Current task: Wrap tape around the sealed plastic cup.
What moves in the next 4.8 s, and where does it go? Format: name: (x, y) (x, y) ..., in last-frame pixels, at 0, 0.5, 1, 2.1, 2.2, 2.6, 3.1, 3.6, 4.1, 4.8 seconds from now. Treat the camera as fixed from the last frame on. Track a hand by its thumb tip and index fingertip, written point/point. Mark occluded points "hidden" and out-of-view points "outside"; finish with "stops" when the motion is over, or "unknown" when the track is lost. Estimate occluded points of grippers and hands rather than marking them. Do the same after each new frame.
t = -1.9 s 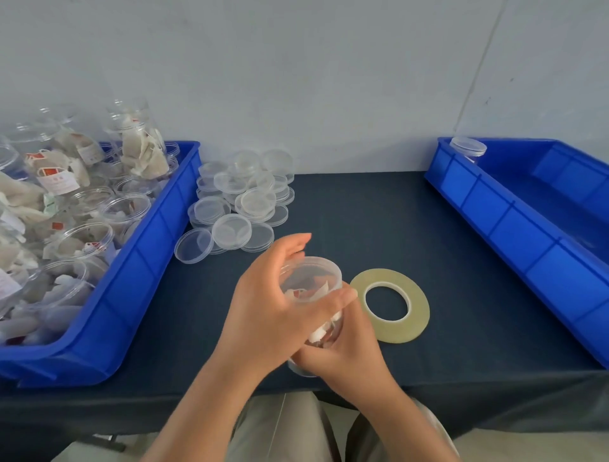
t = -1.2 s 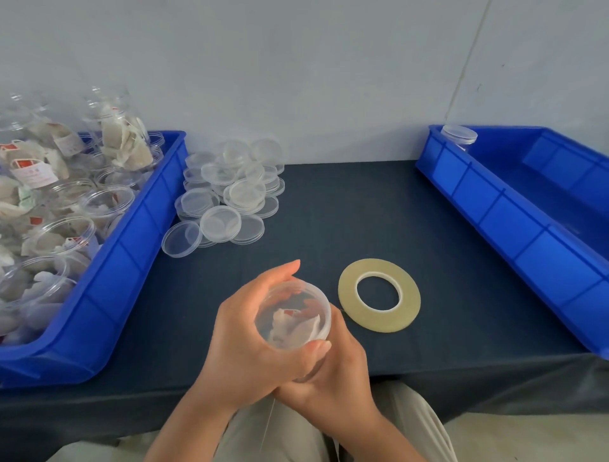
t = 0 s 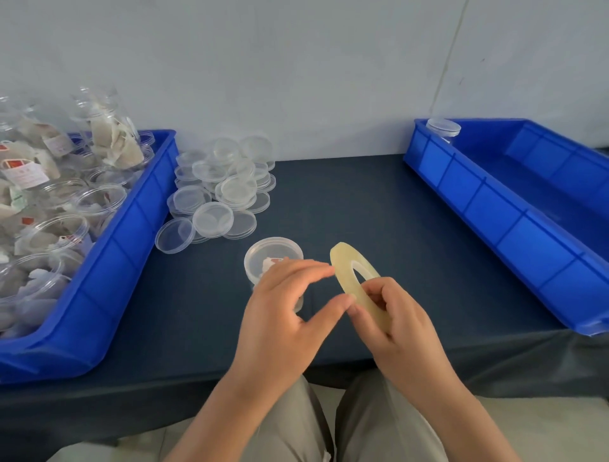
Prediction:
clear plastic cup with tea bags: (276, 278) (276, 278) (276, 278) (282, 306) (283, 307) (284, 306) (283, 306) (284, 309) (273, 318) (281, 333)
clear round plastic lid: (273, 260) (273, 260) (273, 260) (283, 265) (284, 265) (286, 265) (285, 265) (286, 267) (278, 273) (293, 278)
yellowish tape roll: (362, 284) (354, 306) (349, 305) (333, 283) (335, 282) (335, 284) (334, 286) (335, 288) hidden hidden
left hand: (346, 295)/(336, 271) (333, 299)/(328, 299) (326, 301)/(320, 302) (299, 283)/(269, 244) (309, 286)/(272, 247) (311, 284)/(277, 252) (309, 283)/(272, 238) (307, 278)/(277, 250) (285, 279)/(275, 253) (282, 272)/(298, 270)
right hand: (350, 308)/(360, 308) (352, 315)/(356, 290) (342, 319)/(329, 317) (316, 282)/(318, 295) (317, 283)/(317, 294) (316, 284)/(314, 292) (316, 284)/(311, 291) (316, 282)/(315, 293) (316, 285)/(308, 280) (318, 285)/(309, 284)

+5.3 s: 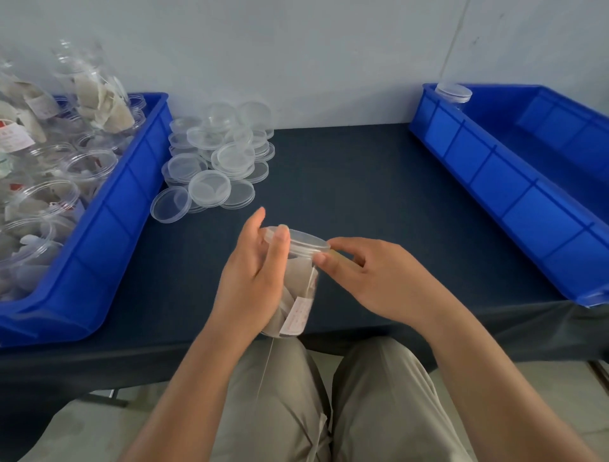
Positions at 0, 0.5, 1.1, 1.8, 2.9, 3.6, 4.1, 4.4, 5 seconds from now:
clear plastic cup with tea bags: (290, 286) (279, 288) (285, 304) (294, 289) (287, 308) (295, 289) (274, 299) (277, 309) (299, 296)
clear round plastic lid: (297, 240) (285, 242) (299, 249) (304, 242) (299, 252) (298, 250) (279, 246) (282, 254) (295, 247)
yellowish tape roll: hidden (351, 288) hidden hidden hidden (347, 267) (359, 260) (352, 263) (349, 271)
left hand: (279, 228)/(270, 203) (302, 235)/(275, 210) (276, 231)/(300, 249) (300, 233)/(300, 234) (267, 227)/(317, 253) (323, 273)/(288, 222) (272, 248)/(278, 237) (266, 249)/(295, 250) (296, 257)/(295, 226)
right hand: (318, 249)/(318, 239) (334, 264)/(331, 249) (329, 250)/(312, 250) (327, 255)/(326, 269) (326, 254)/(305, 249) (322, 271)/(321, 248) (345, 265)/(332, 244) (335, 262)/(320, 247) (335, 249)/(323, 252)

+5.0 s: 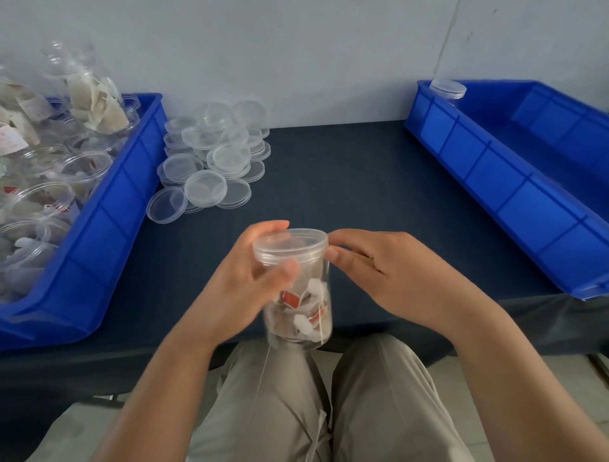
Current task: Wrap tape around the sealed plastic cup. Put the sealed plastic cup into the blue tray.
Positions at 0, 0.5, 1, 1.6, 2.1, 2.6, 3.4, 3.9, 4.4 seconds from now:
clear plastic cup with tea bags: (295, 292) (278, 294) (281, 299) (306, 292) (277, 281) (294, 300) (445, 127) (492, 110) (469, 111)
clear round plastic lid: (290, 244) (282, 250) (284, 256) (307, 255) (266, 238) (290, 253) (481, 72) (504, 84) (474, 96)
yellowish tape roll: (345, 267) (343, 274) (346, 264) (386, 234) (352, 250) stops
left hand: (291, 253)/(290, 223) (320, 273)/(277, 203) (322, 280)/(282, 214) (349, 282)/(306, 210) (299, 251)/(262, 201) (301, 252)/(281, 210) (278, 228)/(278, 207) unknown
right hand: (330, 245)/(318, 249) (316, 268)/(322, 264) (328, 267)/(315, 272) (356, 246)/(349, 241) (313, 268)/(314, 240) (308, 256)/(295, 234) (474, 99)/(491, 63) (477, 101)/(514, 91) (469, 85)/(512, 85)

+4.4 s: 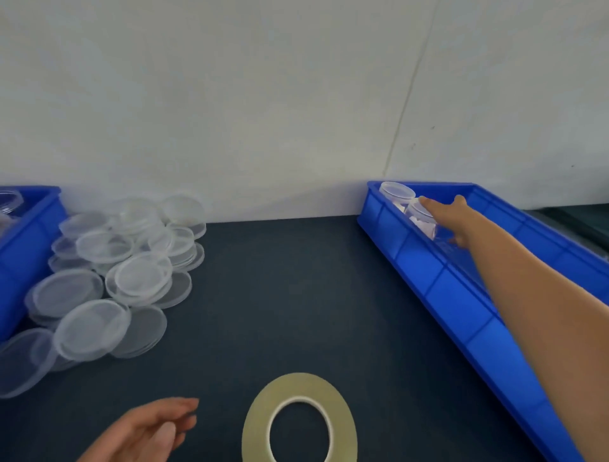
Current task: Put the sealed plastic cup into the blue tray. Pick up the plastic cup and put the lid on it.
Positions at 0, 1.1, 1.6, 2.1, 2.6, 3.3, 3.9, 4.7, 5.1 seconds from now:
clear plastic cup with tea bags: (422, 219) hidden (428, 230) stops
clear plastic cup with tea bags: outside outside outside (48, 274) (157, 441) (151, 441) (160, 448) outside outside
clear round plastic lid: (91, 330) (91, 330) (91, 330) (91, 330) (91, 330) (80, 312) outside outside outside
left hand: (175, 447)/(195, 440) outside unknown
right hand: (420, 198)/(460, 198) outside unknown

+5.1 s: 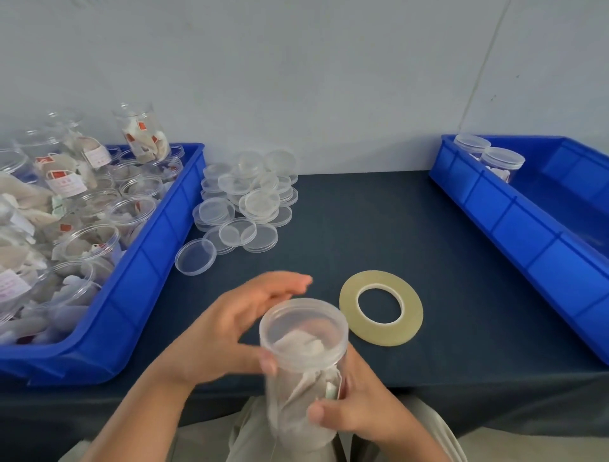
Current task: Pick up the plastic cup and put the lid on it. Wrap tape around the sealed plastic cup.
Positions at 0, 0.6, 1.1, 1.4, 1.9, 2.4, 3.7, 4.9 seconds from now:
yellowish tape roll: (381, 307) (381, 307) (381, 307) (381, 307) (381, 307) (381, 307) (386, 318) (378, 349)
clear plastic cup with tea bags: (304, 379) (307, 371) (303, 380) (301, 388) (300, 383) (307, 374) (301, 315) (301, 315)
clear round plastic lid: (304, 331) (299, 342) (292, 351) (292, 361) (292, 362) (304, 356) (300, 296) (300, 296)
left hand: (293, 350)/(305, 286) (346, 379)/(315, 304) (336, 385)/(301, 302) (329, 389)/(308, 326) (322, 378)/(318, 321) (347, 390)/(328, 325) (315, 318)/(259, 253) (342, 328)/(342, 342)
right hand: (292, 395)/(281, 320) (283, 410)/(302, 331) (280, 424)/(303, 345) (277, 423)/(306, 353) (284, 420)/(294, 344) (276, 417)/(301, 337) (377, 345)/(389, 336) (370, 380)/(372, 377)

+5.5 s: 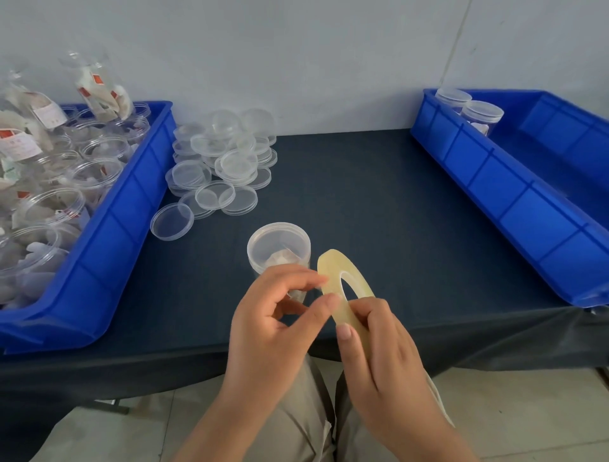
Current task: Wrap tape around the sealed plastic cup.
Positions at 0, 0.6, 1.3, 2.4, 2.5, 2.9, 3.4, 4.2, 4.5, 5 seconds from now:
yellowish tape roll: (346, 297) (345, 301) (339, 312) (338, 259) (335, 258) (334, 256) (342, 253) (366, 265) (346, 253) (365, 296)
clear plastic cup with tea bags: (281, 265) (281, 265) (281, 265) (291, 276) (290, 275) (291, 275) (289, 274) (281, 296) (282, 299) (285, 301)
clear round plastic lid: (279, 247) (279, 247) (279, 247) (289, 238) (288, 237) (289, 238) (289, 237) (282, 253) (287, 250) (292, 247)
left hand: (330, 295)/(325, 280) (325, 292)/(328, 290) (308, 276)/(310, 278) (288, 240)/(278, 215) (285, 238)/(280, 225) (322, 261)/(280, 227) (308, 246)/(281, 227) (275, 248)/(280, 248) (272, 243)/(289, 237) (269, 236)/(294, 233)
right hand: (342, 323)/(342, 323) (334, 329)/(327, 280) (344, 320)/(323, 309) (326, 261)/(339, 290) (323, 258)/(335, 289) (323, 258)/(336, 284) (322, 253)/(345, 277) (320, 253)/(318, 261) (318, 247)/(311, 250) (314, 262)/(297, 250)

